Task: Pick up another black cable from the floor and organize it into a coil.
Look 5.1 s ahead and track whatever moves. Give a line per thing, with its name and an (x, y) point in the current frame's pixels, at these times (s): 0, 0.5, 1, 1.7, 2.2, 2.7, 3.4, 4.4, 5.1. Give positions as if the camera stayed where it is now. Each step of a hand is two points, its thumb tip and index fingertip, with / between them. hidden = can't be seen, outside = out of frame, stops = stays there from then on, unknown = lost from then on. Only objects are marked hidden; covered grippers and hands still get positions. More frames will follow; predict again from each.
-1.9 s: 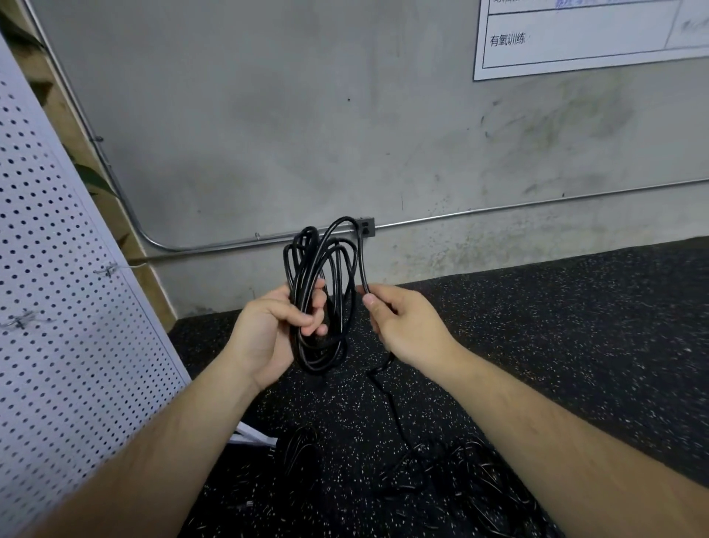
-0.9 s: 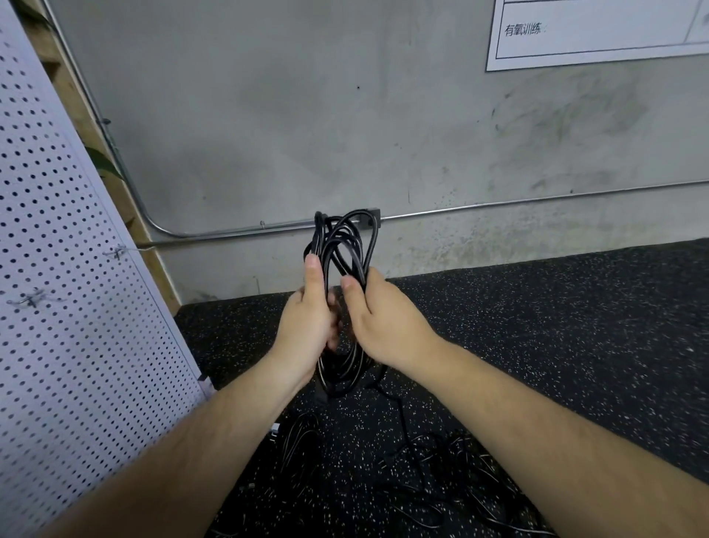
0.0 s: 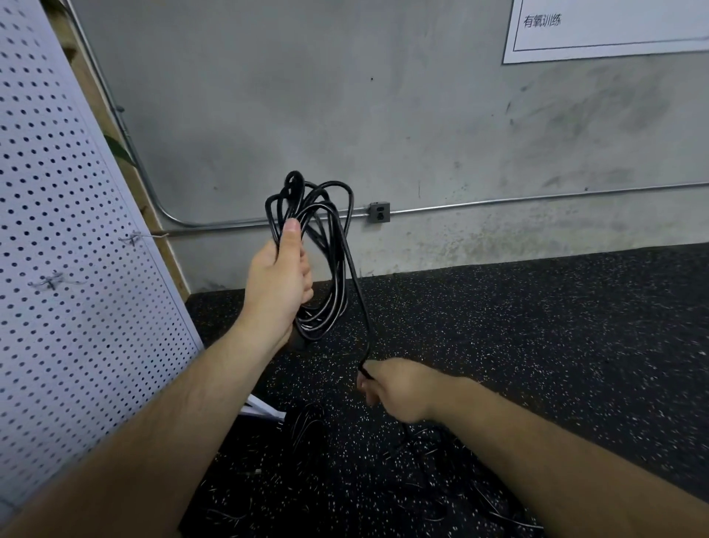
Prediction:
black power cable: (315, 257) (318, 274) (341, 284) (330, 288) (322, 287) (324, 291) (324, 290) (335, 291) (347, 321)
left hand: (293, 222)/(301, 252) (317, 244)/(315, 277) (341, 254)/(338, 278) (326, 258)/(330, 278) (322, 257)/(323, 273) (328, 258)/(322, 275) (328, 261)/(327, 279) (341, 271)/(337, 284) (365, 322)/(359, 323)
right hand: (366, 383)/(361, 390) (336, 346)/(342, 347) (369, 317)/(376, 321) (409, 308)/(405, 311) (417, 302)/(411, 307) (376, 325)/(367, 340) (376, 290)/(367, 305) (407, 294)/(413, 305) (439, 240)/(425, 243)

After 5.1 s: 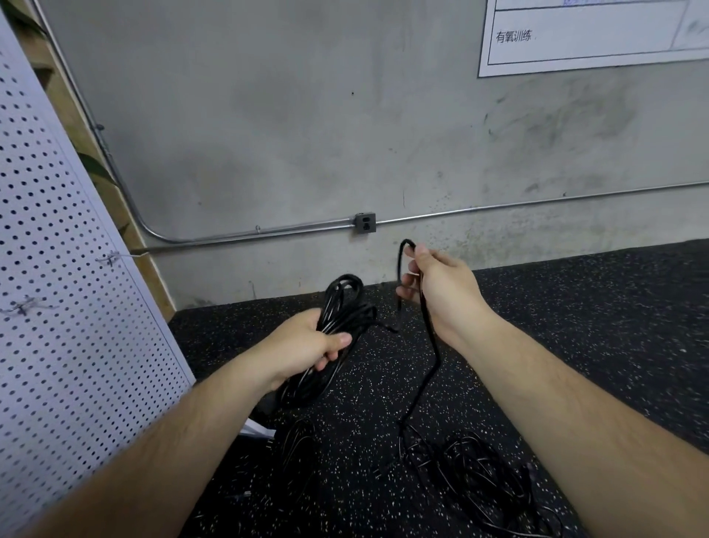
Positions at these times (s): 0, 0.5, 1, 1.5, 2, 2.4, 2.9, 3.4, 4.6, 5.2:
black power cable: (329, 336) (322, 324) (311, 296) (321, 294) (329, 281) (256, 251) (315, 297) (353, 307) (367, 323) (388, 332)
left hand: (348, 336)/(341, 337) (331, 305)/(323, 312) (312, 276)/(309, 286) (329, 279)/(338, 282) (354, 287)/(351, 270) (285, 252)/(276, 239) (331, 288)/(333, 286) (358, 275)/(352, 296) (362, 307)/(352, 318) (386, 346)/(373, 335)
right hand: (417, 252)/(404, 255) (427, 269)/(416, 246) (406, 309)/(392, 305) (376, 340)/(358, 340) (351, 315)/(363, 296) (383, 342)/(385, 348) (393, 269)/(374, 278) (375, 273)/(416, 254) (371, 313)/(381, 276) (424, 285)/(423, 280)

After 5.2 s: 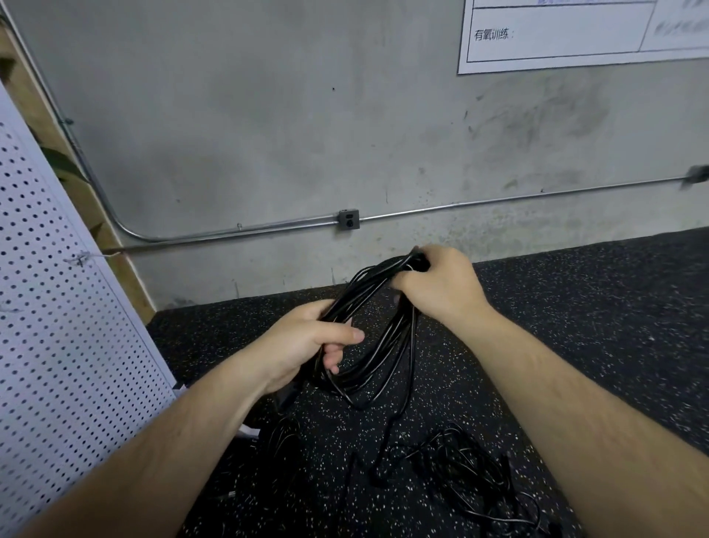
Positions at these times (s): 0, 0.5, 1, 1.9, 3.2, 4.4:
black power cable: (366, 327) (373, 328) (367, 326) (256, 252) (282, 271) (300, 279)
left hand: (363, 341)/(350, 331) (378, 351)/(360, 341) (365, 305)/(356, 330) (216, 226)/(238, 250) (292, 259)/(298, 276) (310, 265)/(295, 285)
right hand: (400, 280)/(400, 276) (392, 291)/(403, 267) (366, 282)/(371, 255) (325, 392)/(323, 405) (338, 351)/(350, 370) (395, 344)/(356, 301)

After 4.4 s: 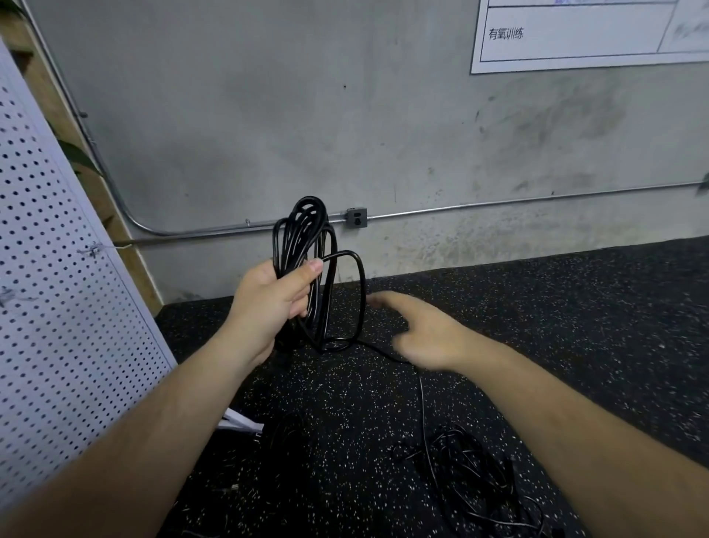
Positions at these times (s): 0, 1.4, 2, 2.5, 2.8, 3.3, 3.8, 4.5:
black power cable: (310, 275) (299, 275) (238, 253) (316, 278) (330, 293) (272, 268) (291, 268) (237, 256)
left hand: (319, 262)/(305, 281) (285, 237)/(290, 256) (236, 224)/(240, 237) (325, 266)/(328, 277) (336, 270)/(338, 287) (265, 231)/(268, 249) (269, 228)/(274, 243) (245, 228)/(247, 240)
right hand: (402, 343)/(364, 299) (353, 304)/(354, 322) (348, 340)/(354, 347) (328, 297)/(339, 293) (331, 285)/(355, 266) (380, 304)/(380, 332) (349, 310)/(358, 338) (332, 344)/(344, 357)

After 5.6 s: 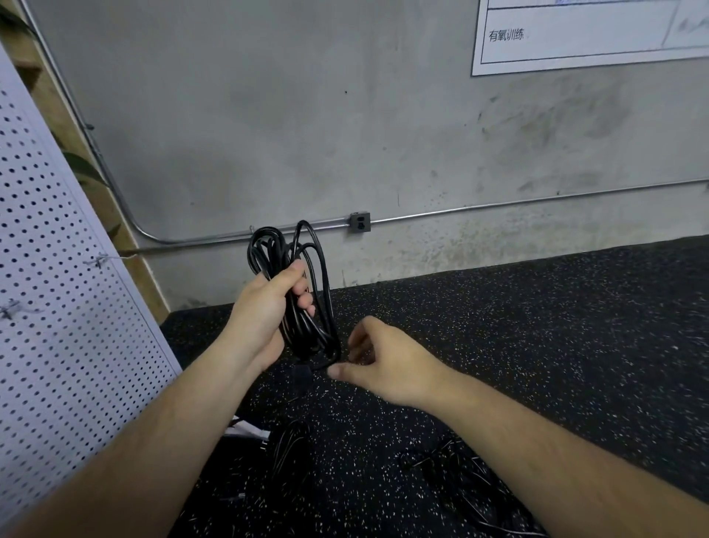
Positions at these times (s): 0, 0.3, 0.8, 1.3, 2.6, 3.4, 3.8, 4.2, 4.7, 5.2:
black power cable: (297, 293) (299, 292) (297, 285) (321, 293) (330, 317) (307, 301) (341, 325) (349, 324) (332, 331) (331, 336)
left hand: (307, 261)/(301, 272) (308, 263)/(303, 276) (309, 262)/(306, 270) (341, 287)/(341, 282) (343, 313)/(344, 304) (304, 274)/(312, 269) (330, 312)/(340, 296) (350, 308)/(337, 309) (334, 294)/(319, 296) (331, 302)/(324, 304)
right hand: (328, 367)/(347, 346) (336, 356)/(342, 358) (388, 300)/(388, 299) (365, 341)/(359, 342) (397, 256)/(377, 269) (394, 298)/(375, 311) (336, 317)/(350, 303) (350, 327)/(348, 328) (329, 359)/(334, 372) (331, 310)/(326, 324)

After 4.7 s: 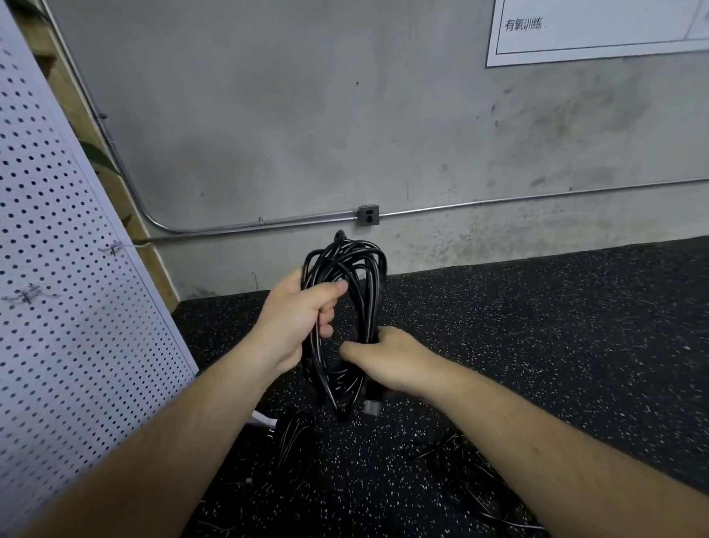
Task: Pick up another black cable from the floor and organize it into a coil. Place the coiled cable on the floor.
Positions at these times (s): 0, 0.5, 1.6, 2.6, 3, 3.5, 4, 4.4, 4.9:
black power cable: (343, 322) (342, 327) (314, 392) (360, 469) stops
black power cable: (471, 484) (471, 484) (471, 484) (471, 484) (469, 470) (476, 471) (478, 403) (463, 313) (428, 342)
left hand: (345, 286)/(330, 287) (342, 293)/(335, 295) (302, 385)/(295, 377) (356, 467)/(351, 443) (440, 485)/(442, 464) (449, 494)/(459, 488) (466, 335)/(465, 302) (460, 307)/(460, 289) (434, 258)/(445, 270)
right hand: (340, 350)/(345, 362) (342, 301)/(337, 315) (316, 359)/(337, 365) (371, 464)/(378, 449) (445, 491)/(449, 474) (469, 516)/(466, 500) (469, 321)/(467, 335) (442, 217)/(447, 203) (430, 329)/(417, 295)

